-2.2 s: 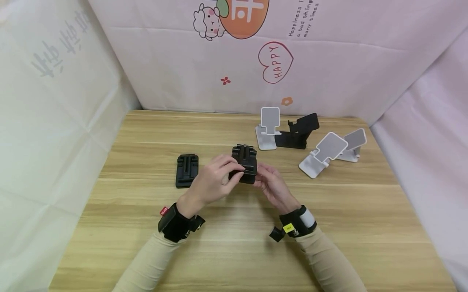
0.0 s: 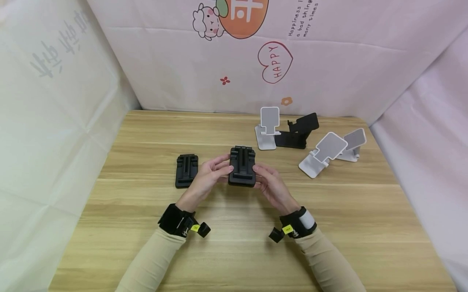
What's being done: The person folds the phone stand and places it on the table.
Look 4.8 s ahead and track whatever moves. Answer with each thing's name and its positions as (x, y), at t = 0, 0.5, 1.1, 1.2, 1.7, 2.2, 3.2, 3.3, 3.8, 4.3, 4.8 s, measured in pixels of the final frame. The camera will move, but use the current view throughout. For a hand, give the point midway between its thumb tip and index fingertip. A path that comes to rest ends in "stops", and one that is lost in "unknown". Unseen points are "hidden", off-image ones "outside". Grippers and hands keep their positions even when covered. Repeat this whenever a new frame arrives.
black folding phone stand: (242, 166) (241, 167) (236, 167) (232, 167) (219, 167) (215, 170) (215, 170) (215, 170) (212, 167) stops
white folding phone stand: (322, 155) (322, 155) (322, 155) (322, 155) (322, 155) (322, 155) (322, 154) (322, 154) (323, 154) (322, 154) (311, 148)
left hand: (236, 161) (236, 163) (229, 166) (225, 166) (214, 167) (212, 167) (210, 170) (210, 170) (210, 164) (215, 160) (223, 161)
right hand: (256, 165) (255, 167) (257, 166) (261, 165) (285, 152) (337, 138) (336, 144) (335, 144) (338, 143) (338, 142) (327, 135)

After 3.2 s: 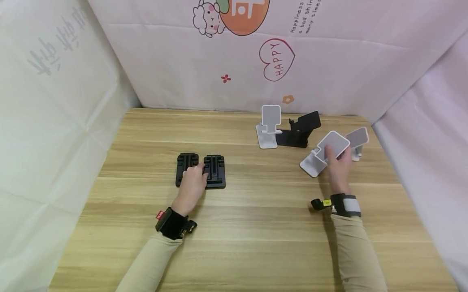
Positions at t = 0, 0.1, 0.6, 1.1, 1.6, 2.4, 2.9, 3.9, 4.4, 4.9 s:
white folding phone stand: (324, 153) (324, 153) (325, 153) (324, 153) (312, 148) (275, 162) (261, 170) (254, 170) stops
left hand: (211, 169) (211, 169) (211, 163) (215, 159) (223, 160) (239, 163) (248, 171) stops
right hand: (338, 143) (338, 143) (340, 142) (340, 141) (329, 134) (288, 145) (272, 153) (260, 160) (257, 165) (257, 165)

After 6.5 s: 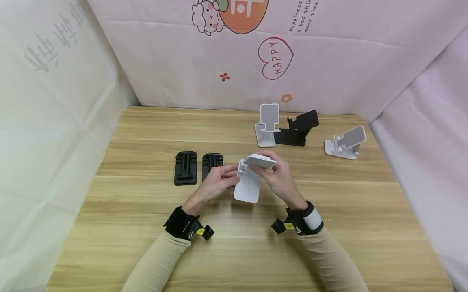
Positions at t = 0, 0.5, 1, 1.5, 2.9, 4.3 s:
white folding phone stand: (251, 174) (251, 174) (247, 170) (242, 167) stops
left hand: (247, 173) (247, 173) (241, 169) (236, 166) stops
right hand: (258, 162) (258, 162) (262, 158) (263, 159) (253, 171) (242, 181)

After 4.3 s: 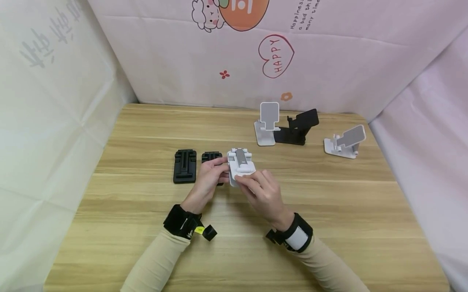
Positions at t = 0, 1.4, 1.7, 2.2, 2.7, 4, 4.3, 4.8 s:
right hand: (242, 180) (256, 162) (254, 163) (255, 164) (254, 165) (269, 148) (279, 130) (285, 106)

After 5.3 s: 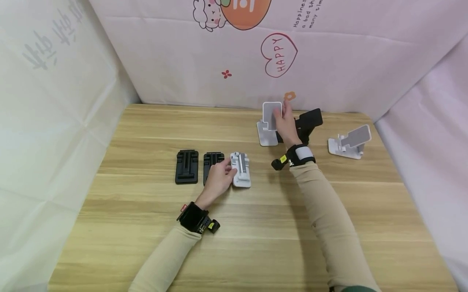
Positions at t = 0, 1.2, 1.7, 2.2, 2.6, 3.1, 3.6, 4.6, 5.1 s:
white folding phone stand: (270, 123) (269, 125) (270, 127) (269, 130) (263, 134) (254, 148) (254, 156) (252, 160) (251, 162)
right hand: (285, 103) (279, 110) (283, 111) (283, 113) (279, 116) (270, 129) (272, 137) (259, 151) (257, 154)

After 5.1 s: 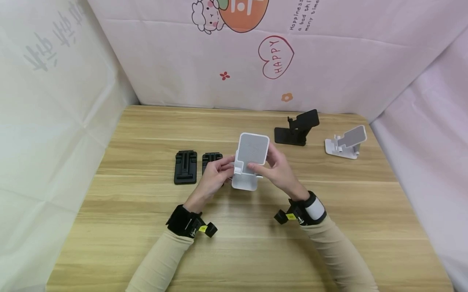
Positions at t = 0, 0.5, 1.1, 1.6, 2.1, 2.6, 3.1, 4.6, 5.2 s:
white folding phone stand: (249, 161) (249, 162) (250, 164) (250, 166) (250, 167) (249, 167) (242, 163) stops
right hand: (255, 153) (255, 154) (257, 154) (259, 154) (259, 154) (259, 154) (263, 152) (243, 180) (244, 179)

